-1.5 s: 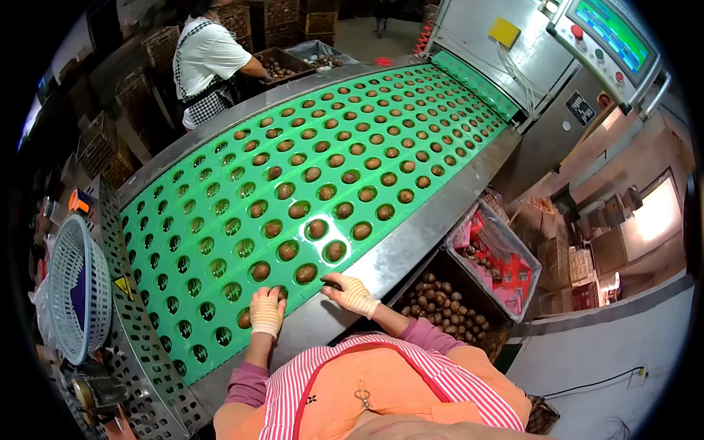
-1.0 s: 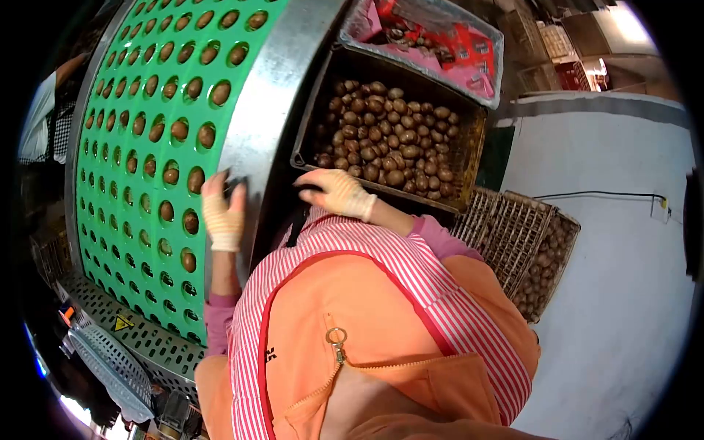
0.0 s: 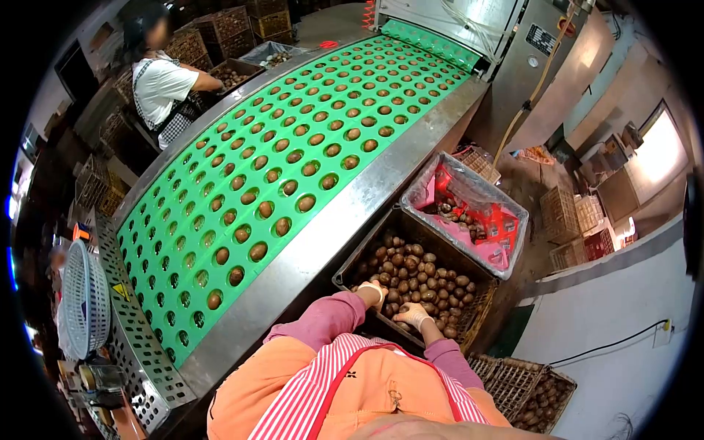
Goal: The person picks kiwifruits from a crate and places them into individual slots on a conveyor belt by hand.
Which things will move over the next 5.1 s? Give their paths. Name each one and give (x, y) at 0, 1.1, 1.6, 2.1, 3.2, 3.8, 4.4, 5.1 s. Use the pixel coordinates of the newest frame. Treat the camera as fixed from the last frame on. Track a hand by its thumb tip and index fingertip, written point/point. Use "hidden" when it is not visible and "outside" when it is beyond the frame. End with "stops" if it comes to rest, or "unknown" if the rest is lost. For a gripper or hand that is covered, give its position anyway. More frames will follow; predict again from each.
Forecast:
handful of brown kiwifruits: hidden (405, 304) (345, 257) (188, 273) (143, 266) (169, 283) hidden hidden
handful of brown kiwifruits: hidden (428, 323) (361, 266) (207, 234) (175, 298) (164, 264) hidden hidden
left hand: (381, 316)/(385, 293) (383, 309)/(383, 299) (339, 241)/(348, 242) (195, 271)/(187, 267) (144, 265)/(143, 262) (183, 288)/(172, 276) (265, 273)/(263, 259) (391, 306)/(395, 286)
right hand: (392, 323)/(400, 308) (420, 313)/(422, 306) (357, 247)/(358, 243) (200, 237)/(202, 226) (178, 302)/(169, 293) (173, 266)/(155, 254) (401, 299)/(411, 289) (408, 327)/(420, 301)

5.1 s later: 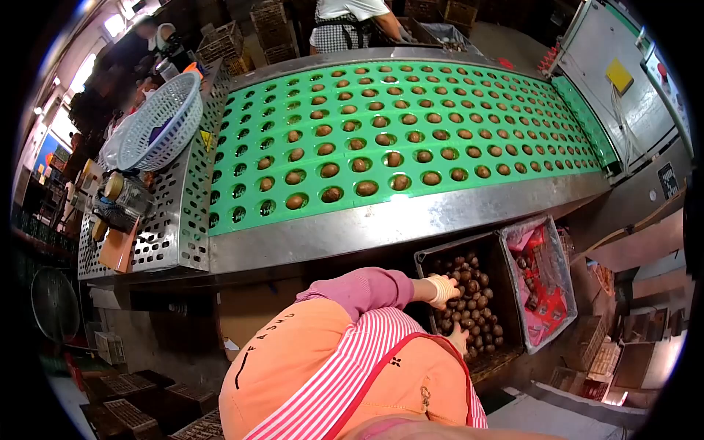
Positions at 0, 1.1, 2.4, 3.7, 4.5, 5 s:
handful of brown kiwifruits: hidden (447, 284) (456, 290) (235, 170) (245, 155) (239, 192)
handful of brown kiwifruits: hidden (453, 335) (444, 332) (266, 124) (253, 146) (286, 192)
left hand: (442, 309)/(454, 295) (423, 296)/(446, 294) (452, 304)/(459, 284) (239, 168)/(231, 167) (245, 153)/(244, 149) (240, 195)/(238, 187)
right hand: (436, 337)/(459, 322) (447, 333)/(456, 331) (436, 332)/(439, 326) (263, 137)/(263, 121) (249, 153)/(247, 148) (286, 207)/(279, 196)

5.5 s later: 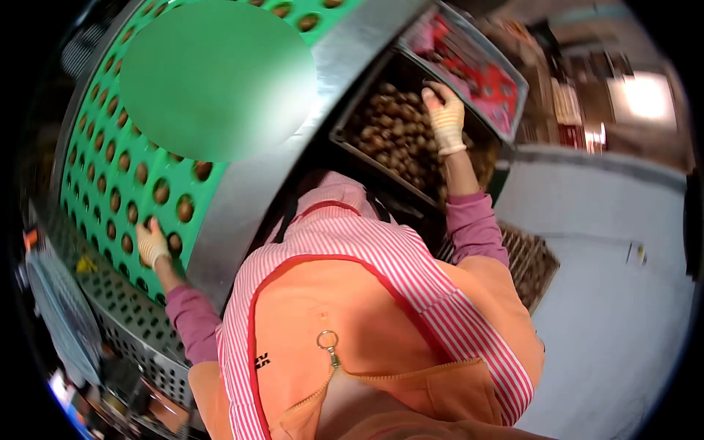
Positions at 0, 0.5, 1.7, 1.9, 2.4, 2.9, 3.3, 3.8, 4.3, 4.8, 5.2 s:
handful of brown kiwifruits: hidden (418, 121) (328, 148) (239, 182) (144, 264) hidden hidden hidden hidden hidden hidden
left hand: (154, 217)/(144, 222) (154, 213)/(144, 225) (347, 160)/(324, 128) (252, 184)/(239, 167) (158, 260)/(144, 254) (159, 179)/(140, 173) (203, 145)/(186, 131) (283, 145)/(275, 122) (282, 140)/(273, 121) (283, 131)/(271, 110) (282, 130)/(270, 110)
right hand: (424, 90)/(425, 85) (403, 143)/(414, 118) (326, 178)/(319, 141) (313, 175)/(304, 147) (396, 147)/(406, 132) (397, 158)/(403, 146) (390, 162)/(394, 147) (385, 160)/(393, 142) (374, 159)/(378, 144) (373, 158)/(374, 147) (380, 143)/(381, 134)

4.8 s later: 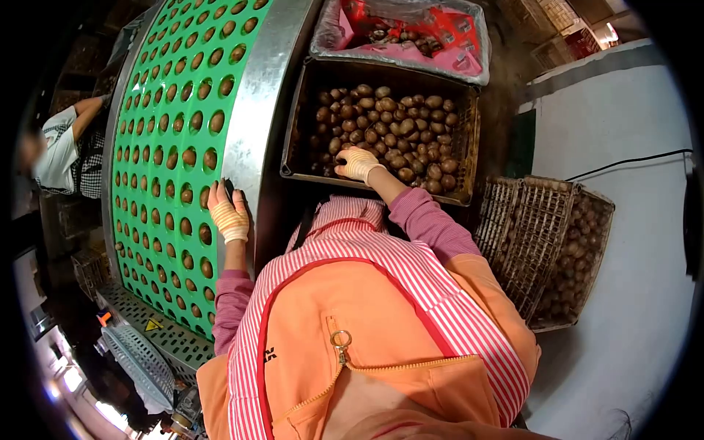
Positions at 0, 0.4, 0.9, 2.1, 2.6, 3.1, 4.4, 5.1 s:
left hand: (238, 190)/(221, 178) (236, 189)/(220, 179) (235, 188)/(220, 178) (236, 188)/(222, 178) (236, 188)/(221, 178) (235, 189)/(221, 178) (234, 188)/(220, 178) (361, 111)/(356, 83)
right hand: (338, 171)/(341, 158) (337, 154)/(340, 143) (371, 116)/(377, 114) (377, 115)/(378, 107) (365, 153)/(362, 146) (367, 161)/(365, 145) (375, 159)/(376, 151) (434, 100)/(454, 100)

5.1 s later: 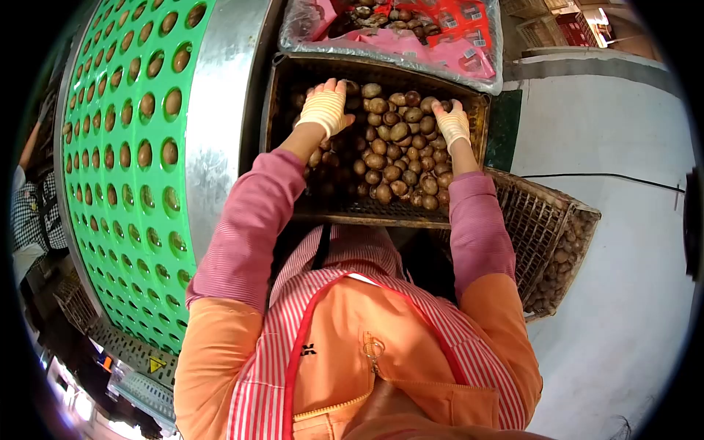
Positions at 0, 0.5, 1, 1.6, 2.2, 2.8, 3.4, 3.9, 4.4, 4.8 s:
handful of brown kiwifruits: (391, 110) (393, 109) (391, 106) (388, 135) (169, 250) (148, 303) (128, 244) hidden hidden hidden
left hand: (348, 118)/(340, 81) (368, 118)/(349, 77) (389, 127)/(373, 84) (398, 157)/(374, 102) (198, 259)/(140, 211) (152, 294)/(140, 290) (130, 240)/(124, 233) (122, 236)/(111, 225) (163, 242)/(150, 234) (162, 243)/(151, 235)
right hand: (434, 103)/(454, 100) (422, 91)/(416, 101) (408, 85)/(396, 95) (406, 115)/(386, 128) (159, 199)/(162, 204) (133, 244)/(137, 225) (140, 249)/(119, 244) (172, 245)/(152, 250) (121, 192)/(111, 194) (160, 256)/(142, 255)

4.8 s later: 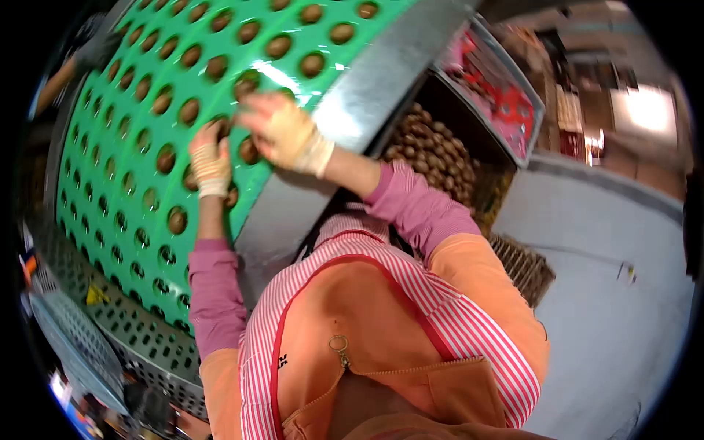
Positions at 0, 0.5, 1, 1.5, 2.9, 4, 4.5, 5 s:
handful of brown kiwifruits: hidden (404, 133) (404, 133) (399, 138) (415, 89) (167, 236) (157, 231) (167, 191)
left hand: (225, 139)/(221, 121) (423, 149)/(428, 112) (412, 140)/(423, 105) (415, 156)/(423, 117) (438, 123)/(407, 61) (118, 239)/(109, 228) (144, 247)/(136, 237) (153, 200)/(139, 188)
right hand: (262, 139)/(242, 121) (427, 191)/(441, 160) (424, 164)/(440, 144) (436, 147)/(433, 143) (439, 74)/(412, 75) (126, 206)/(113, 195) (129, 171)/(121, 165) (162, 155)/(154, 141)

